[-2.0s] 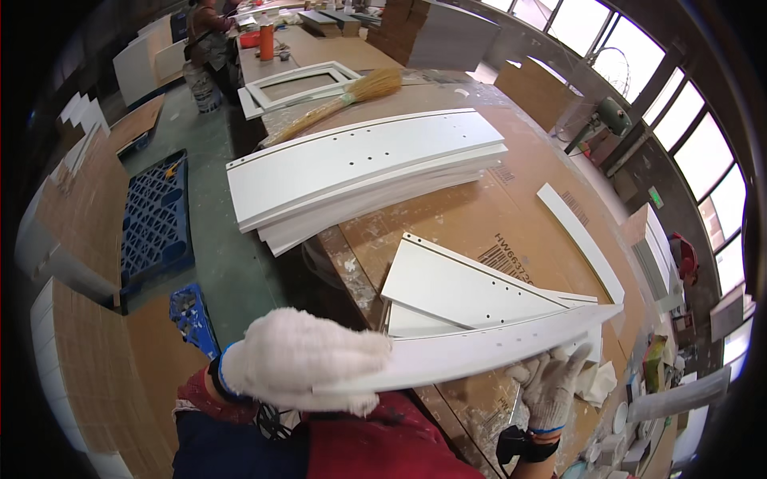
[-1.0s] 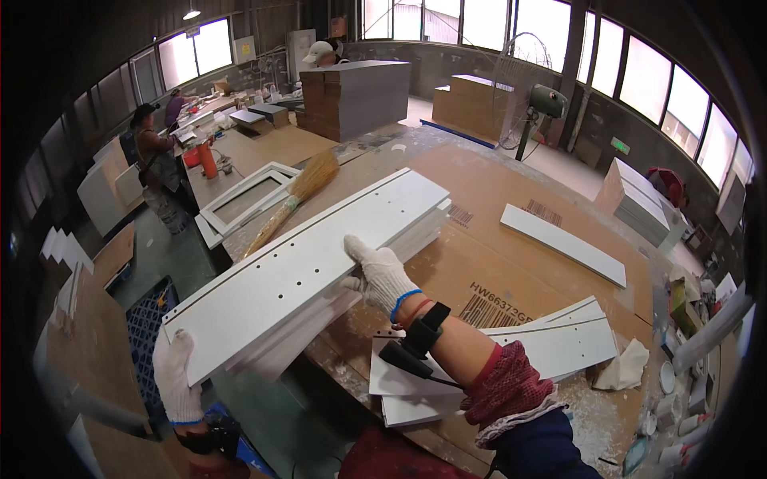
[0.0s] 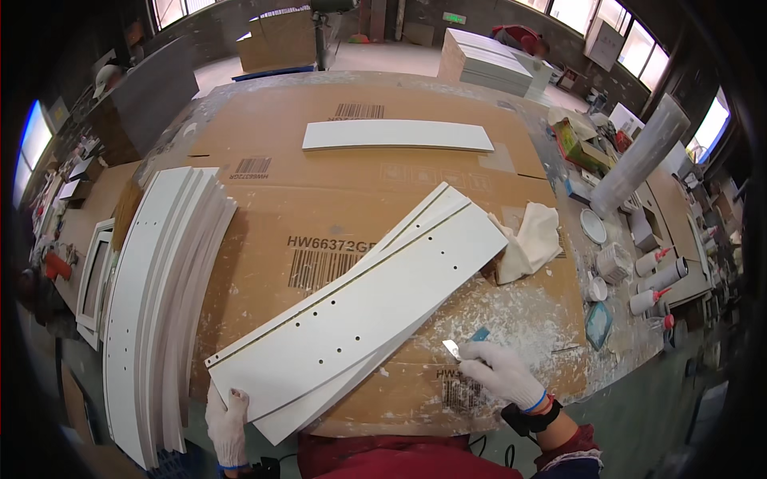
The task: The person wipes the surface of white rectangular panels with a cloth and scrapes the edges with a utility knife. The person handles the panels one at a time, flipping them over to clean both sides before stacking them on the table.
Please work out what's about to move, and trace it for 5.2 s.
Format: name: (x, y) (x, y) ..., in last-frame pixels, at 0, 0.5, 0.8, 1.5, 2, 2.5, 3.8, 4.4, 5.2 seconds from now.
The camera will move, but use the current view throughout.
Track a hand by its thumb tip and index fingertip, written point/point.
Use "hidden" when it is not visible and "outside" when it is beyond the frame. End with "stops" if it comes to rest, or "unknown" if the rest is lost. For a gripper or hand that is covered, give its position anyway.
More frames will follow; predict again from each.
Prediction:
white grooved panel with holes: (354, 309) (400, 301) (382, 308) (424, 295) (371, 311) (363, 319) (325, 354) (318, 360) (339, 334)
cream wiping cloth: (527, 243) (527, 243) (537, 229) (308, 301) (500, 194) (381, 258) (354, 265) (309, 310) (315, 372)
left hand: (238, 392)/(220, 370) (228, 396)/(227, 387) (228, 420)/(224, 406) (234, 399)/(232, 388) (232, 410)/(231, 403) (236, 421)/(231, 413) (245, 407)/(259, 402) (231, 408)/(268, 403) (238, 405)/(249, 396)
right hand: (466, 368)/(464, 358) (515, 296)/(537, 264) (505, 263)/(515, 236) (319, 343)/(293, 333) (510, 207)/(502, 187) (403, 283)/(387, 276) (377, 296)/(361, 266) (350, 344)/(330, 321) (355, 371)/(344, 347)

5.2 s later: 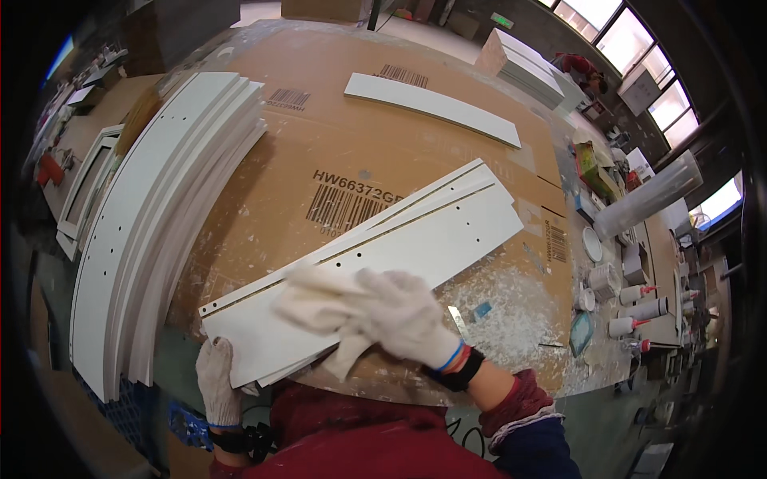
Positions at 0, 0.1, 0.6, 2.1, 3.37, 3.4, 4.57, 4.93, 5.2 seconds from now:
white grooved panel with holes: (378, 266) (369, 275) (352, 268) (451, 221) (463, 229) (461, 228) (453, 241) (446, 239) (431, 246)
cream wiping cloth: (326, 309) (423, 246) (546, 246) stops
small blue block: (482, 311) (482, 311) (482, 311) (594, 300) hidden hidden (393, 364) (391, 362) (383, 374)
left hand: (223, 338)/(235, 330) (220, 340)/(233, 336) (229, 391)/(205, 365) (401, 360)/(405, 374) (412, 365)/(414, 375) (412, 364)/(414, 373) (458, 400)/(470, 381) (452, 411)/(456, 407) (447, 407)/(453, 408)
right hand: (363, 318)/(359, 289) (448, 257)/(449, 239) (528, 279)/(538, 255) (597, 304)/(604, 297) (591, 327)/(593, 328) (591, 329)/(593, 330) (398, 377)/(405, 351) (396, 379)/(402, 352) (395, 388)/(400, 360)

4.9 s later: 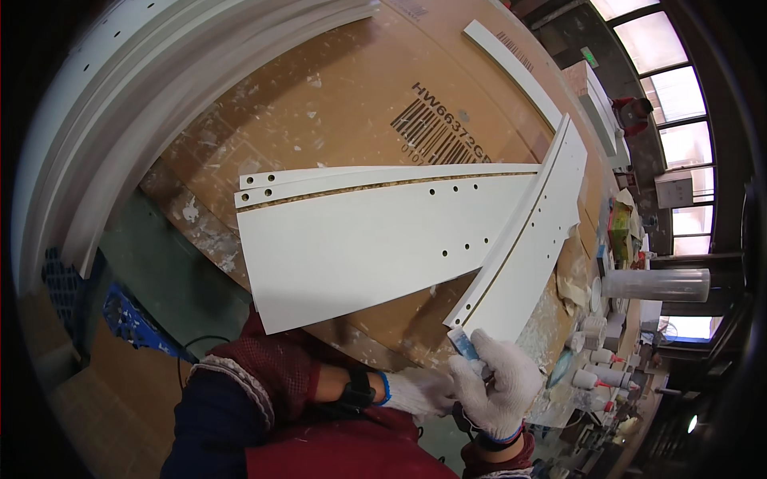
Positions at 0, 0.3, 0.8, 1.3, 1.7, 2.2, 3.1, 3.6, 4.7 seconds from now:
white grooved panel with holes: (539, 228) (536, 228) (533, 242) (540, 234) (536, 233) (518, 257) (505, 272) (495, 271) (505, 276)
small blue block: (464, 345) (448, 357) (544, 368) (502, 382) (485, 390) (549, 344) (536, 239) (538, 240) (543, 241)
left hand: (452, 406)/(453, 402) (466, 404)/(461, 405) (470, 383)/(466, 384) (477, 348)/(470, 352) (476, 341)/(468, 334) (409, 382)/(407, 375) (400, 388)/(419, 391) (397, 381)/(404, 376) (414, 389)/(422, 380)
right hand: (446, 363)/(468, 334) (441, 375)/(463, 343) (545, 378)/(558, 360) (488, 393)/(504, 377) (473, 397)/(483, 379) (537, 344)/(538, 326) (508, 230)/(511, 226) (508, 232)/(511, 226) (513, 235)/(515, 228)

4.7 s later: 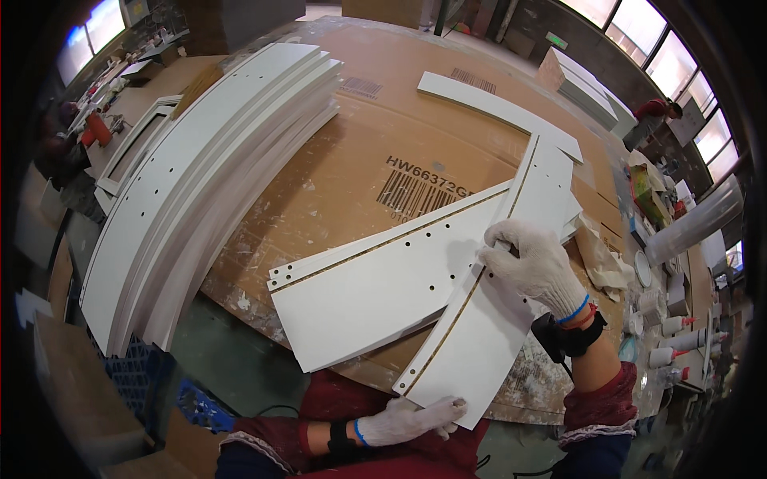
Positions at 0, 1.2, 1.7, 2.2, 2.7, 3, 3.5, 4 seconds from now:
white grooved panel with holes: (497, 291) (451, 290) (383, 303) (381, 299) (375, 313) (371, 319) stops
small blue block: (503, 248) (587, 251) (577, 246) (559, 270) (565, 298) (569, 301) (576, 307) (576, 307)
left hand: (447, 413)/(458, 406) (335, 430)/(339, 403) (254, 440)/(263, 401) (246, 428)/(252, 396) (213, 415)/(231, 391) (236, 411)/(208, 379) (236, 414)/(227, 392) (246, 409)/(231, 391)
right hand: (489, 253)/(494, 247) (604, 249)/(593, 238) (590, 244)/(579, 237) (572, 271)/(564, 263) (570, 307)/(573, 287) (582, 302)/(596, 281) (448, 344)/(437, 301) (438, 380)/(427, 364)

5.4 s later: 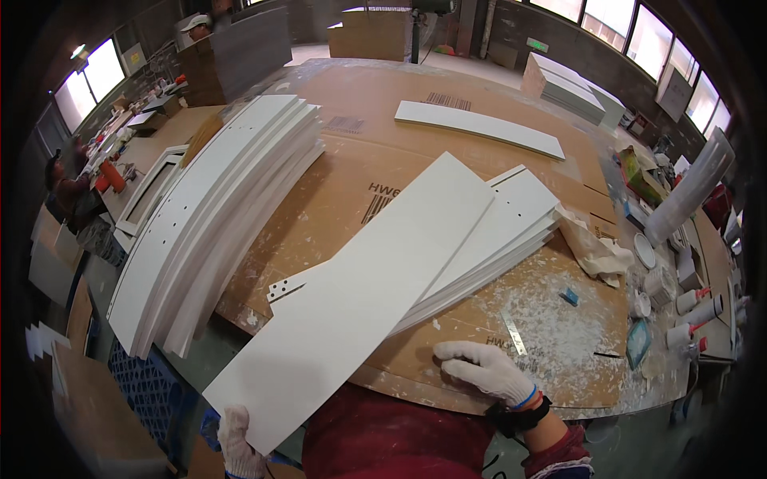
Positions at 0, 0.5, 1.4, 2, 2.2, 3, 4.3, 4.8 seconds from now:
white grooved panel with holes: (360, 293) (388, 293) (386, 305) (407, 305) (400, 305) (395, 309) (393, 314) (394, 300)
metal utility knife blade: (515, 336) (515, 336) (515, 336) (487, 340) (478, 289) hidden (349, 421) (358, 357)
left hand: (229, 402)/(242, 391) (243, 403)/(261, 395) (266, 412)/(282, 416) (338, 431)/(339, 424) (343, 431)/(344, 413) (350, 448)/(367, 419) (328, 410)/(337, 405) (326, 420)/(332, 403)
right hand: (451, 366)/(441, 354) (413, 426)/(383, 418) (528, 333)/(539, 318) (503, 350)/(512, 348) (493, 302)/(498, 300) (298, 441)/(289, 436) (382, 433)/(366, 425) (392, 379)/(380, 365)

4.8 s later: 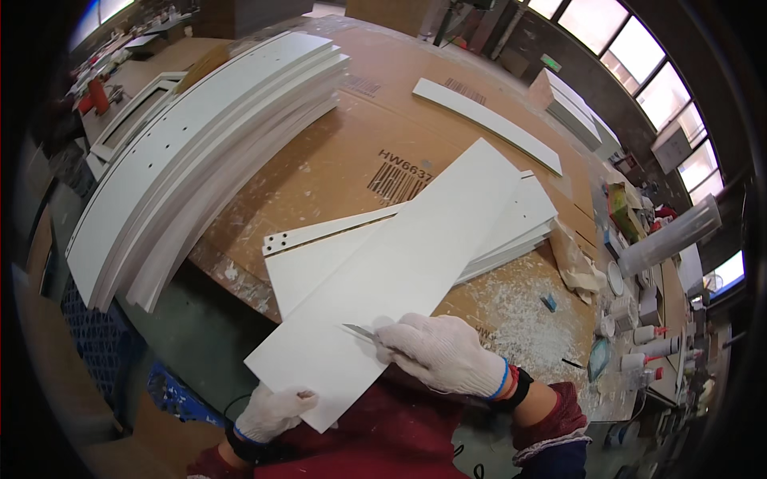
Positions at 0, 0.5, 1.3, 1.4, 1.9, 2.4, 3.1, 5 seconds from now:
metal utility knife blade: (363, 333) (511, 184) (498, 197) (512, 188) (543, 175) (534, 185) (530, 212) (364, 240)
left hand: (309, 397)/(313, 377) (239, 412)/(238, 390) (219, 405)/(216, 388) (219, 403)/(216, 385) (215, 397)/(214, 381) (213, 402)/(211, 386) (207, 407)/(206, 391) unknown
right hand: (392, 359)/(382, 343) (516, 195)/(520, 196) (517, 200)/(518, 200) (523, 201)/(524, 201) (545, 189)/(547, 190) (539, 199)/(540, 200) (542, 227)/(540, 220) (396, 263)/(388, 252)

